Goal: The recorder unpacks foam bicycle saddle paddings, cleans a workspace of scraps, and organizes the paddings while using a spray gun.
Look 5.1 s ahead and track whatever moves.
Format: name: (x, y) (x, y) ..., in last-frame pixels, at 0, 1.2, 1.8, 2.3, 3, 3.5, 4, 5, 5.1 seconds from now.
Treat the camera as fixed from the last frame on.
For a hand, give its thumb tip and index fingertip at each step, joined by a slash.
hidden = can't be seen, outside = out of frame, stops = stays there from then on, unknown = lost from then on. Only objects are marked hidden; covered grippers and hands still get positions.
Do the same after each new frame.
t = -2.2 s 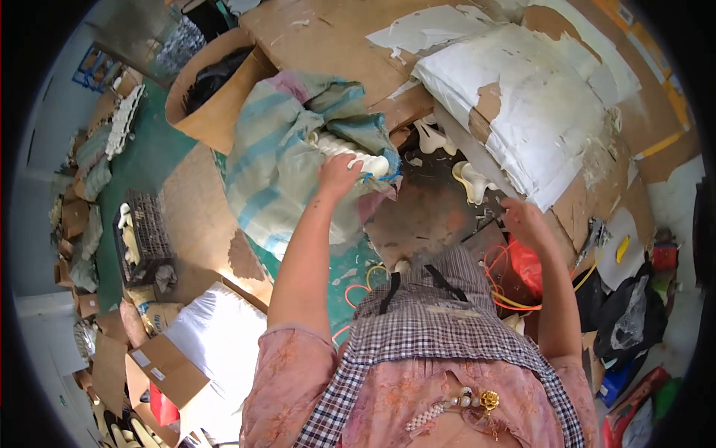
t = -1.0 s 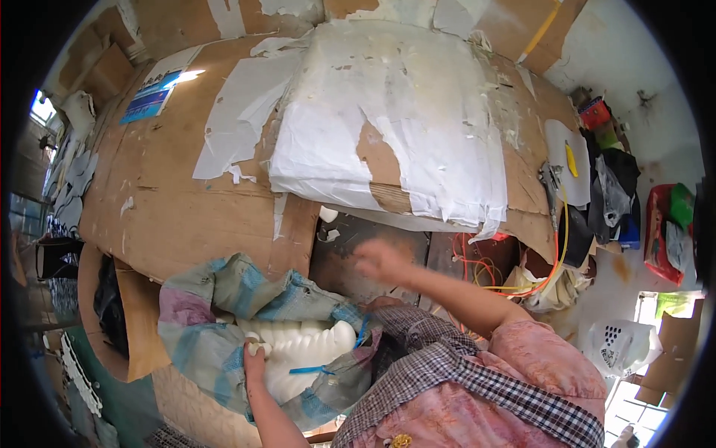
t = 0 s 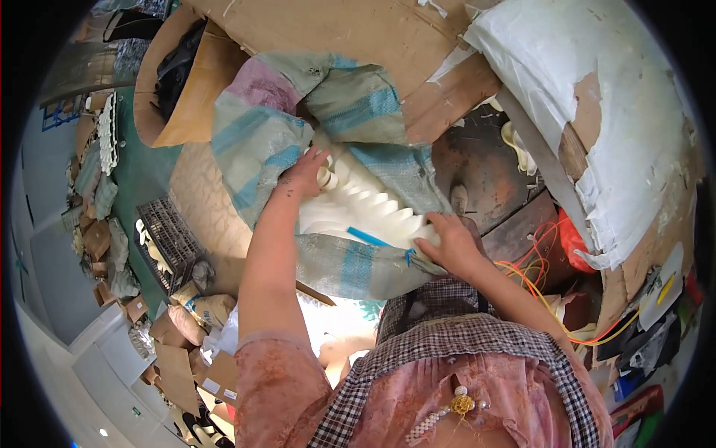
stack of foam saddle paddings: (369, 215) (361, 219) (378, 218) (371, 214) (399, 179) (343, 158) hidden (646, 68) (646, 68)
left hand: (321, 189)/(328, 149) (291, 206)/(291, 173) (340, 205)/(345, 174) (345, 228)/(351, 185) (343, 197)/(360, 166) (348, 198)/(332, 159) unknown
right hand: (419, 242)/(427, 217) (403, 218)/(418, 195) (409, 227)/(422, 217) (391, 212)/(403, 194) (402, 219)/(426, 189) (411, 203)/(425, 116) unknown

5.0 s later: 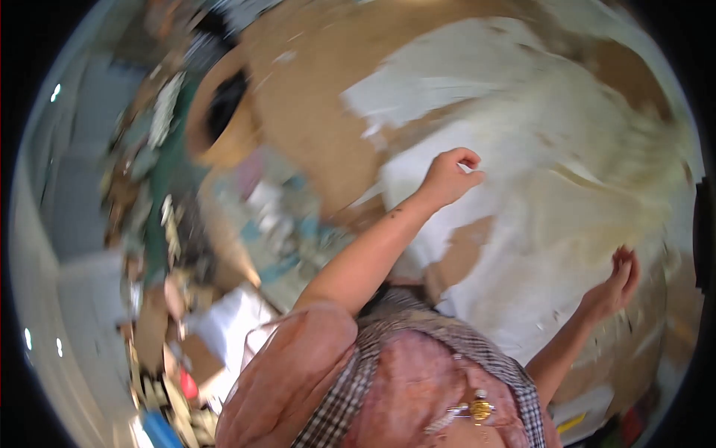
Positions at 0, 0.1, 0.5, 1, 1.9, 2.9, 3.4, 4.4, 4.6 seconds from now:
foam saddle padding: hidden hidden (260, 200) (263, 211) (467, 211) (462, 254) (528, 221) stops
small bunch of foam saddle paddings: hidden hidden hidden hidden (287, 246) (284, 240) (275, 238) (337, 269) (526, 366)
left hand: (476, 178)/(470, 166) (377, 197)/(375, 190) (258, 256)/(248, 252) (267, 248)/(267, 224) (278, 265)/(287, 257) (287, 264)/(294, 259) (268, 250)/(278, 251) (313, 267)/(317, 253) (498, 358)/(522, 347)
right hand: (621, 256)/(624, 245) (511, 242)/(508, 234) (301, 247)/(300, 232) (274, 212)/(283, 195) (449, 200)/(467, 184) (494, 272)/(498, 246) (362, 253)/(365, 245) (354, 318)/(356, 282) (545, 422)/(574, 400)

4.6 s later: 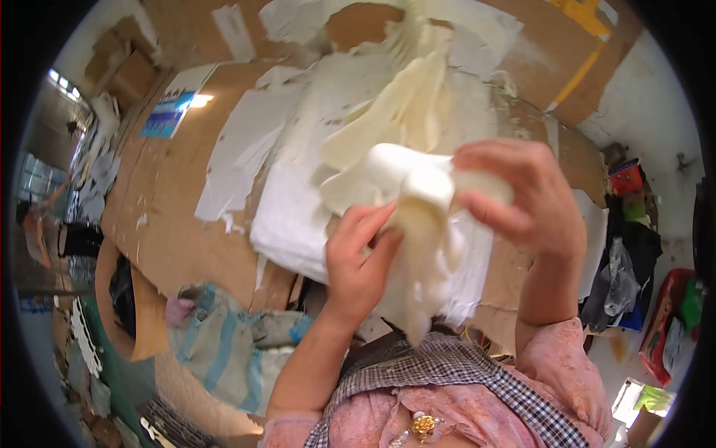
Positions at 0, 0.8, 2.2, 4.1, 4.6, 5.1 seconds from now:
green woven sack with blue stripes: (229, 342) (229, 342) hidden (231, 371) (237, 362) (233, 352)
small bunch of foam saddle paddings: (420, 213) (488, 100) (480, 95) (498, 108) stops
stack of foam saddle paddings: hidden hidden hidden (282, 355) (310, 361) (303, 359)
left hand: (397, 234)/(396, 206) (477, 117)/(465, 101) (446, 114)/(434, 96) outside (271, 361)/(270, 361) (262, 354)/(270, 351)
right hand: (466, 199)/(469, 168) (522, 62)/(522, 61) outside (316, 402)/(313, 400) (353, 390)/(355, 383) (330, 392)/(339, 374)

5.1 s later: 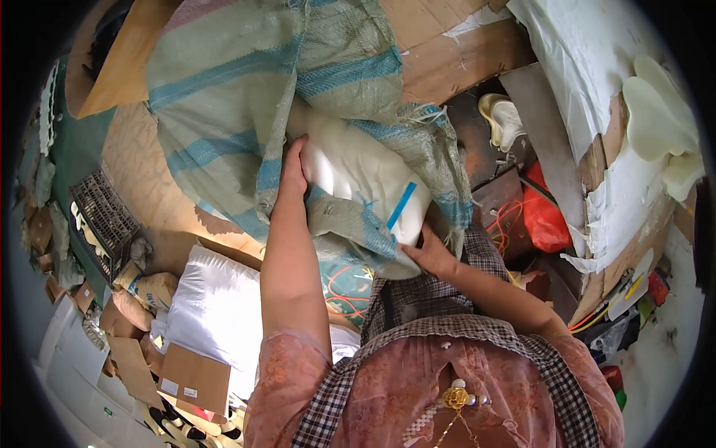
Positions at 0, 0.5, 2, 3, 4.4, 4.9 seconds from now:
stack of foam saddle paddings: (364, 174) (369, 169) (683, 297) (678, 201) (677, 218) (677, 218)
foam saddle padding: hidden hidden hidden (661, 209) (645, 205) (646, 188)
foam saddle padding: hidden hidden hidden (646, 226) (649, 276) (623, 243)
left hand: (304, 136)/(311, 137) (314, 138)/(311, 136) (679, 262)/(658, 269) (656, 171)/(668, 149) (640, 231)/(633, 209) (647, 200)/(642, 182)
right hand: (397, 247)/(409, 224) (402, 218)/(416, 200) unknown

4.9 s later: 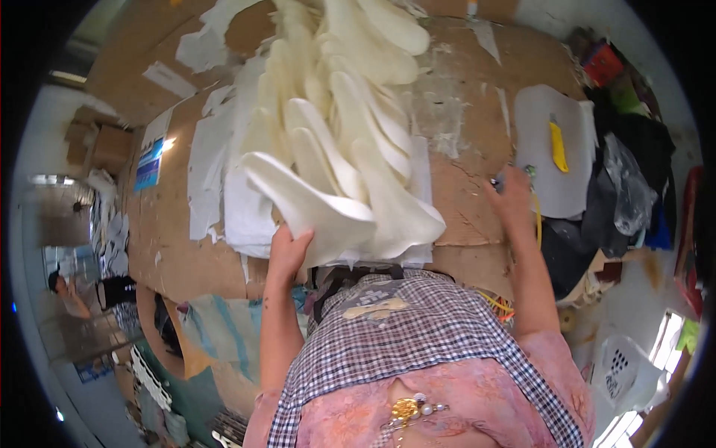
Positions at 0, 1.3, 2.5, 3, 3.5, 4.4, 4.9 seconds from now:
metal spray gun: (509, 179) (512, 372) (509, 370) (459, 337) (455, 317) (468, 359) (463, 337)
foam saddle padding: (313, 213) (419, 141) (445, 193) (392, 189) (308, 159) hidden hidden
foam saddle padding: hidden hidden hidden hidden (343, 182) (331, 207) (147, 221)
left hand: (306, 231)/(305, 222) (361, 173)/(372, 154) (404, 221)/(402, 209) (346, 232)/(352, 222) (269, 224)/(267, 210) (319, 211)/(324, 198) (162, 229)/(163, 219)
right hand: (485, 189)/(496, 171) outside/(485, 412) (442, 436)/(486, 396) (383, 399)/(406, 361) (406, 366)/(423, 328) (376, 409)/(408, 385) (426, 376)/(449, 350)

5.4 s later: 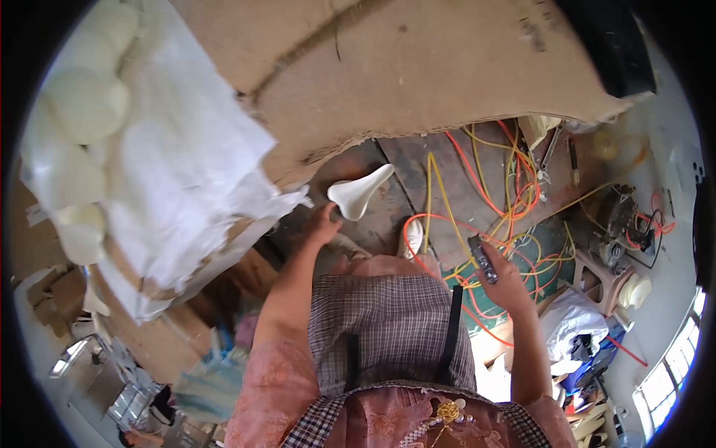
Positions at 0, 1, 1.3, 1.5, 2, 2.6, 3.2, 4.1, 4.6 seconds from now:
metal spray gun: (482, 259) (426, 229) (366, 420) hidden hidden hidden hidden hidden hidden
foam saddle padding: (357, 193) (390, 205) (233, 254) (65, 237) stops
foam saddle padding: (79, 347) (107, 328) stops
foam saddle padding: (76, 215) (76, 215) (76, 215) (76, 215) (87, 201) (50, 289) stops
left hand: (341, 219)/(335, 204) (336, 235)/(330, 221) (182, 358)/(182, 350) (113, 359)/(110, 366) (119, 215)/(109, 191) (76, 263)/(79, 254) (51, 248)/(50, 236) (50, 204)/(53, 186) (94, 149)/(91, 134)
right hand: (483, 273)/(487, 245) (434, 247)/(414, 212) (391, 430)/(329, 404) unknown

